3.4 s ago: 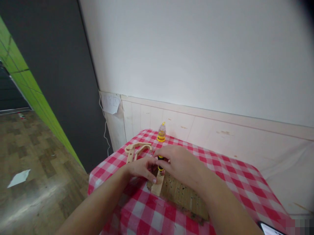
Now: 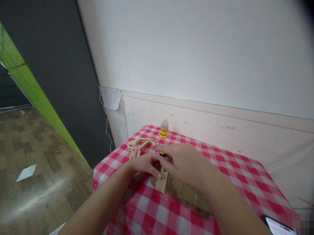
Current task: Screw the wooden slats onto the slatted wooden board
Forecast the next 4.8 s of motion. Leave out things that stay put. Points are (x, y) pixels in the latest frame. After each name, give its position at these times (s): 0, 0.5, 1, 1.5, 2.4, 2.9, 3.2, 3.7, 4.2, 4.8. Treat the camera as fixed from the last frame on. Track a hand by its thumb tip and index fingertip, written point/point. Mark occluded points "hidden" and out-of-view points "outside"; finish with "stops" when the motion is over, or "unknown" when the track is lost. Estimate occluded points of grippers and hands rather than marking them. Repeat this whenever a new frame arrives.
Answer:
yellow and black screwdriver: (162, 155) (163, 162) (165, 161) (165, 162) (160, 162) (163, 159) (163, 157) (164, 160) (162, 160) (162, 162)
right hand: (160, 157)/(160, 160) (158, 152)/(159, 156) (158, 154)/(165, 155) (164, 157)/(165, 162) (157, 164)/(156, 165) (157, 155)/(163, 153) (159, 158)/(157, 160) (158, 160)/(155, 163) (158, 160)/(156, 162) (160, 158)/(157, 159)

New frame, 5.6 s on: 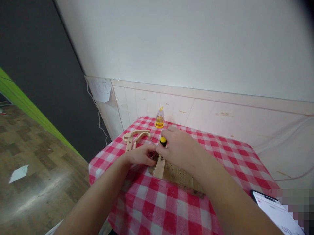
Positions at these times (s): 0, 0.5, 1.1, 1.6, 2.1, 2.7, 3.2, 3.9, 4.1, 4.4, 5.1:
left hand: (153, 164)/(158, 163) (157, 167)/(163, 162) (155, 166)/(161, 162) (157, 167)/(165, 161) (157, 167)/(164, 162) (159, 168)/(168, 159) (158, 169)/(167, 160) (158, 169)/(166, 160) (158, 169)/(165, 160) (158, 168)/(166, 160) (157, 167)/(163, 160)
right hand: (158, 143)/(161, 142) (157, 142)/(161, 147) (156, 144)/(153, 144) (157, 143)/(158, 142) (156, 145)/(152, 145) (161, 142)/(165, 143) (162, 144)/(164, 148) (161, 142)/(165, 143) (159, 142)/(164, 145) (163, 143)/(163, 147) (158, 141)/(171, 145)

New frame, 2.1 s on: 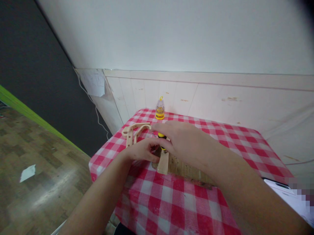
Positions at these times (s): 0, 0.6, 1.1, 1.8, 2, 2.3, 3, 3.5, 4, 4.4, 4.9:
yellow and black screwdriver: (162, 140) (167, 141) (165, 142) (166, 142) (164, 142) (166, 142) (168, 142) (168, 142) (168, 142) (166, 141) (168, 144)
right hand: (157, 138)/(153, 139) (163, 135)/(167, 135) (164, 136)/(166, 141) (163, 135)/(167, 135) (161, 134)/(167, 138) (165, 136)/(166, 140) (160, 134)/(174, 137) (164, 136)/(169, 140) (163, 139)/(169, 144) (159, 134)/(163, 134) (160, 133)/(170, 140)

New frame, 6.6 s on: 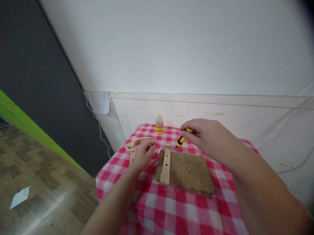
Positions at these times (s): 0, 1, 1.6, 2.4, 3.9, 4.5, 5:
yellow and black screwdriver: (182, 140) (170, 140) (187, 155) (198, 172) (179, 141) (182, 140) (183, 141)
left hand: (154, 145)/(158, 145) (155, 155)/(157, 160) (159, 149)/(164, 148) (159, 149)/(163, 151) (165, 160)/(163, 159) (168, 156)/(170, 156) (169, 157)/(171, 157)
right hand: (181, 132)/(179, 134) (174, 134)/(172, 137) (182, 137)/(183, 145) (190, 166)/(183, 158) (181, 137)/(178, 134) (183, 137)/(177, 134) (182, 138)/(178, 139)

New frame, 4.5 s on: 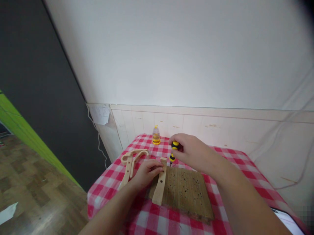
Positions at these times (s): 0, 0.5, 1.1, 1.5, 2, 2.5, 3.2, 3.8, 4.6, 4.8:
yellow and black screwdriver: (173, 153) (174, 154) (165, 158) (165, 158) (167, 158) (165, 157) stops
right hand: (175, 150)/(169, 147) (173, 151)/(170, 151) (166, 155)/(159, 153) (166, 154)/(159, 153) (167, 152)/(163, 153) (164, 151)/(161, 154) (161, 154)/(158, 152) (164, 152)/(159, 153) (160, 154)/(162, 153) (161, 155)/(159, 159)

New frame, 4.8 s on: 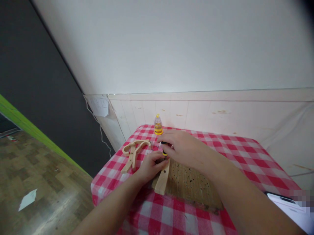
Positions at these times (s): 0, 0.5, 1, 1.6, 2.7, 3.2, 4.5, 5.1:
left hand: (168, 162)/(169, 162) (167, 162)/(169, 164) (168, 162)/(166, 167) (167, 163)/(169, 163) (168, 161)/(169, 164) (168, 162)/(170, 164) (168, 162)/(170, 164) (167, 162)/(167, 165)

